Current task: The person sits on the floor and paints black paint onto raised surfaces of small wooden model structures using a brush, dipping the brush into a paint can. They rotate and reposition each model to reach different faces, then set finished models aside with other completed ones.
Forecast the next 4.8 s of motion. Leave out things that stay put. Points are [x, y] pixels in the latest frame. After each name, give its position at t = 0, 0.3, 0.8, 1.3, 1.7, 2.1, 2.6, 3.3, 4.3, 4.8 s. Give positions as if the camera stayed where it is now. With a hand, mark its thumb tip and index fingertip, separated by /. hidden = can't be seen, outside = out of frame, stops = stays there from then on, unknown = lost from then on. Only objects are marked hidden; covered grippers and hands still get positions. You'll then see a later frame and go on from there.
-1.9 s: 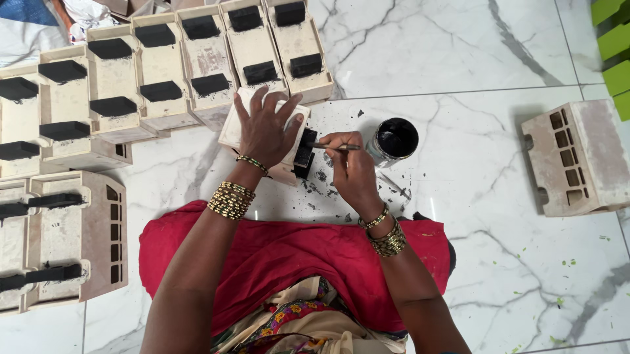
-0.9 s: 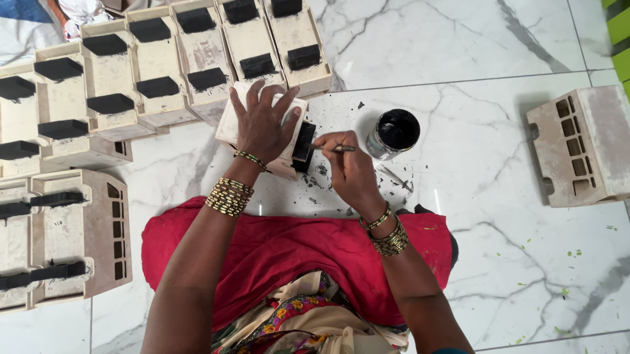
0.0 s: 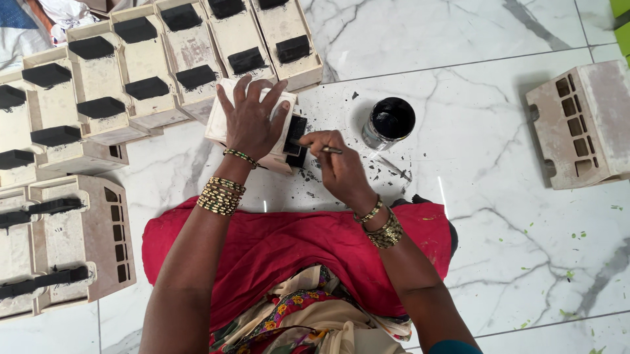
thin paintbrush: [316, 147] [323, 150] [325, 151] [338, 139] [329, 138] [334, 137] [337, 123] [331, 126] [315, 126] [323, 125]
right hand: [319, 148]/[317, 146] [322, 150]/[323, 151] [332, 150]/[332, 152] [340, 142]/[343, 143] [326, 138]/[329, 138] [338, 139]/[340, 140] [337, 125]/[340, 124] [332, 130]/[336, 129] [317, 128]/[317, 124] [319, 125]/[325, 122]

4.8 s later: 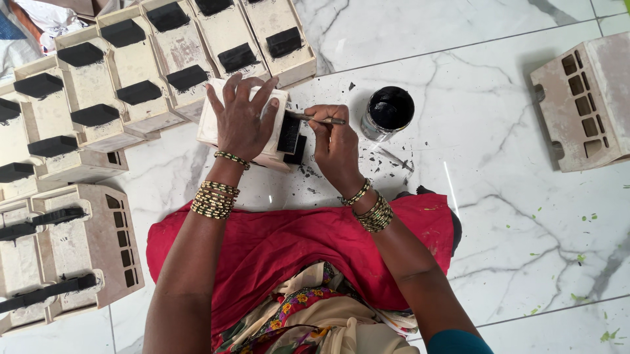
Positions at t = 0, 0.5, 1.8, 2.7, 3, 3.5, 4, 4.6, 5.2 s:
thin paintbrush: [318, 119] [308, 126] [314, 136] [326, 133] [318, 121] [331, 143] [324, 154] [325, 151] [367, 126]
left hand: [275, 103]/[274, 81] [274, 103]/[274, 82] [275, 103]/[276, 81] [278, 102]/[277, 80] [279, 101]/[278, 80] [279, 97]/[278, 76] [278, 100]/[278, 79] [279, 99]/[279, 79] [285, 90]/[270, 67]
right hand: [314, 119]/[320, 116] [304, 129]/[311, 124] [314, 136]/[317, 132] [328, 131]/[332, 130] [320, 121]/[325, 120] [332, 143]/[338, 141] [321, 154]/[323, 152] [323, 151]/[324, 151] [371, 129]/[384, 125]

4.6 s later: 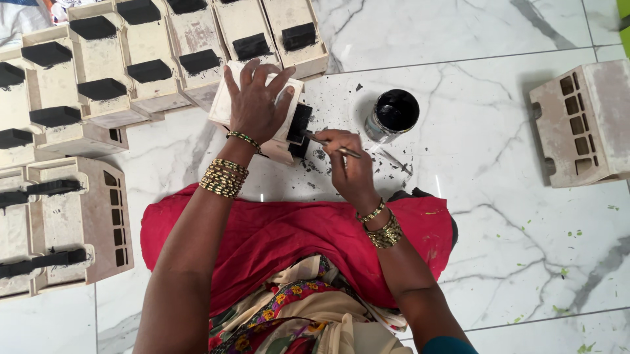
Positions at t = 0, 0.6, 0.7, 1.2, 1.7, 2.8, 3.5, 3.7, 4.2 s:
wooden toy bus with black wheels: [259, 112] [257, 108] [256, 107] [246, 104] [251, 105] stops
thin paintbrush: [333, 146] [373, 127] [372, 130] [333, 158] [321, 154] [339, 155] [326, 150] stops
left hand: [290, 91]/[292, 72] [297, 84]/[284, 60] [295, 77]/[279, 55] [278, 66]/[259, 46] [289, 67]/[270, 45] stops
right hand: [331, 145]/[332, 145] [378, 130]/[390, 127] [378, 133]/[390, 132] [337, 166]/[346, 172] [326, 161]/[330, 169] [338, 161]/[345, 166] [327, 156]/[333, 161] [325, 155]/[331, 160] [323, 158]/[326, 164]

